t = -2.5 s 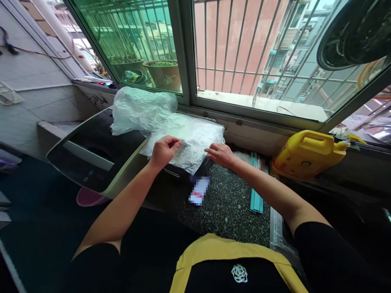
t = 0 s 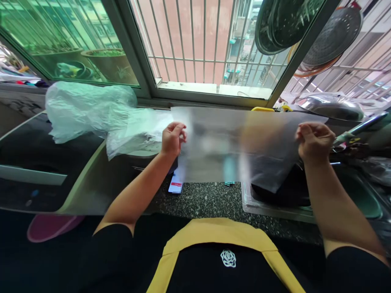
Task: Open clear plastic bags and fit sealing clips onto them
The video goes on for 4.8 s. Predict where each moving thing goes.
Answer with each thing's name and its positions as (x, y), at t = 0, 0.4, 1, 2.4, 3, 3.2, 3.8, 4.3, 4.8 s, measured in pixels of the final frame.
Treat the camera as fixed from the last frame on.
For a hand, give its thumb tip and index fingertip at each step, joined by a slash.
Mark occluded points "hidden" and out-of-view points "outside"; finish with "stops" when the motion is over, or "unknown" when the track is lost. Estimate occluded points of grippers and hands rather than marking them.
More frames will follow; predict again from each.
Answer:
clear plastic bag: (241, 146) (236, 155) (262, 161) (216, 144) (218, 143) (217, 144) (223, 164) (222, 166) (229, 160)
left hand: (184, 123)/(180, 127) (176, 132)/(175, 132) (236, 164)/(231, 157) (210, 112)/(210, 115) (208, 111)/(208, 114) (207, 111)/(207, 115) (198, 132)/(196, 136) (200, 139)/(194, 128) (202, 132)/(203, 136)
right hand: (299, 123)/(301, 128) (288, 127)/(290, 128) (283, 125)/(282, 127) (226, 160)/(222, 160) (219, 174)/(224, 156) (220, 160)/(225, 156) (247, 144)/(248, 149) (243, 140)/(246, 144) (252, 137)/(253, 139)

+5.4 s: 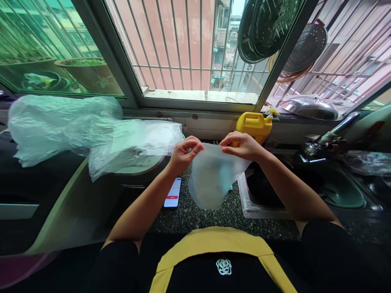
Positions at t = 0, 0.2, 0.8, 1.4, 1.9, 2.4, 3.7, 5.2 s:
clear plastic bag: (214, 173) (212, 175) (214, 178) (218, 178) (213, 174) (209, 164) (224, 169) (211, 155)
left hand: (204, 145)/(203, 151) (198, 144)/(199, 149) (205, 158)/(206, 162) (204, 163)/(209, 168) (212, 139)/(211, 142) (189, 132)/(189, 135) (199, 154)/(199, 146) (210, 129)/(207, 134)
right hand: (220, 150)/(222, 149) (218, 149)/(221, 153) (217, 140)/(217, 140) (215, 135)/(217, 139) (214, 141)/(217, 142) (234, 147)/(236, 149) (233, 147)/(238, 150) (234, 156)/(234, 161)

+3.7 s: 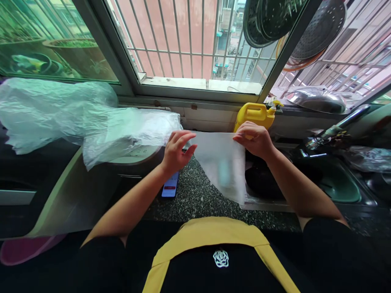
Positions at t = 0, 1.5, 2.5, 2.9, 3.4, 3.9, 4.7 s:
clear plastic bag: (222, 161) (209, 146) (219, 151) (218, 150) (216, 148) (216, 158) (209, 152)
left hand: (196, 145)/(196, 137) (208, 118)/(204, 124) (196, 141)/(194, 140) (186, 141)/(184, 140) (177, 130)/(179, 137) (189, 126)/(189, 130) (212, 126)/(207, 126)
right hand: (232, 139)/(237, 142) (233, 149)/(233, 154) (237, 128)/(238, 130) (244, 130)/(246, 131) (253, 129)/(253, 129) (249, 122)/(245, 125) (211, 126)/(212, 130)

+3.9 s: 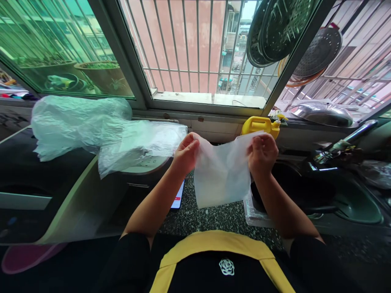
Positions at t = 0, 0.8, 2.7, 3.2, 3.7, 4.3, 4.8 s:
clear plastic bag: (223, 171) (216, 164) (215, 168) (218, 163) (216, 167) (211, 170) (211, 169)
left hand: (198, 140)/(197, 143) (220, 141)/(214, 140) (214, 144)/(210, 132) (208, 154)/(206, 140) (204, 150)/(203, 154) (199, 146)/(198, 147) (211, 145)/(209, 148)
right hand: (255, 137)/(251, 139) (218, 141)/(219, 143) (218, 145)/(215, 134) (223, 143)/(223, 132) (223, 146)/(223, 137) (218, 148)/(221, 148) (211, 155)/(212, 150)

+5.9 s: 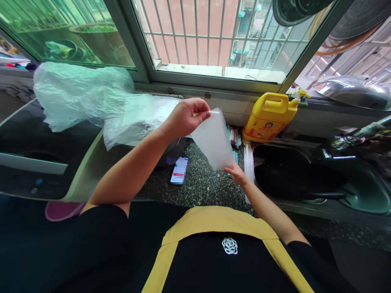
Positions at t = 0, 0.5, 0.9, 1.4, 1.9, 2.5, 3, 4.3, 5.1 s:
clear plastic bag: (214, 141) (212, 139) (212, 140) (211, 140) (209, 146) (215, 146) (216, 154) (222, 154) (218, 158)
left hand: (209, 114)/(208, 117) (201, 112)/(201, 116) (203, 114)/(200, 119) (201, 117)/(199, 122) (208, 124)/(207, 128) (208, 129)/(207, 132) (211, 131)/(214, 134) (219, 140)/(219, 141) (213, 148)/(215, 152)
right hand: (223, 169)/(222, 161) (218, 169)/(220, 171) (220, 170)/(221, 171) (224, 167)/(224, 167) (217, 142)/(216, 136) (221, 138)/(224, 144) (226, 133)/(227, 137) (233, 134)/(234, 138) (229, 142)/(231, 148)

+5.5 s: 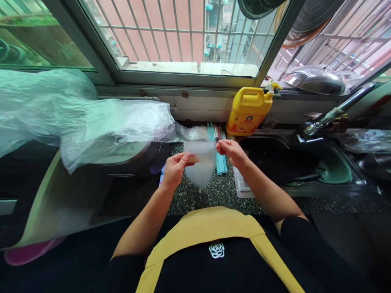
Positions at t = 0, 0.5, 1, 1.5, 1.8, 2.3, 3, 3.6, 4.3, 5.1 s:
clear plastic bag: (200, 163) (191, 159) (188, 158) (188, 160) (187, 157) (197, 160) (201, 167) (203, 167) (224, 175) (195, 168)
teal sealing clip: (225, 164) (225, 164) (221, 159) (224, 155) (224, 149) (203, 130) hidden hidden hidden hidden
left hand: (192, 153)/(193, 156) (182, 151)/(183, 152) (178, 148)/(180, 149) (181, 150)/(183, 150) (180, 149)/(182, 150) (189, 150)/(191, 152) (195, 156)/(198, 156) (199, 166)/(204, 162) (215, 185)/(224, 182) (186, 175)/(196, 172)
right hand: (218, 140)/(218, 148) (224, 160)/(224, 161) (222, 163)/(225, 164) (222, 164)/(225, 164) (226, 157)/(227, 158) (209, 143)/(211, 141) (205, 151)/(210, 151) (206, 149)/(212, 151) (222, 165)/(225, 165) (204, 160)/(205, 160)

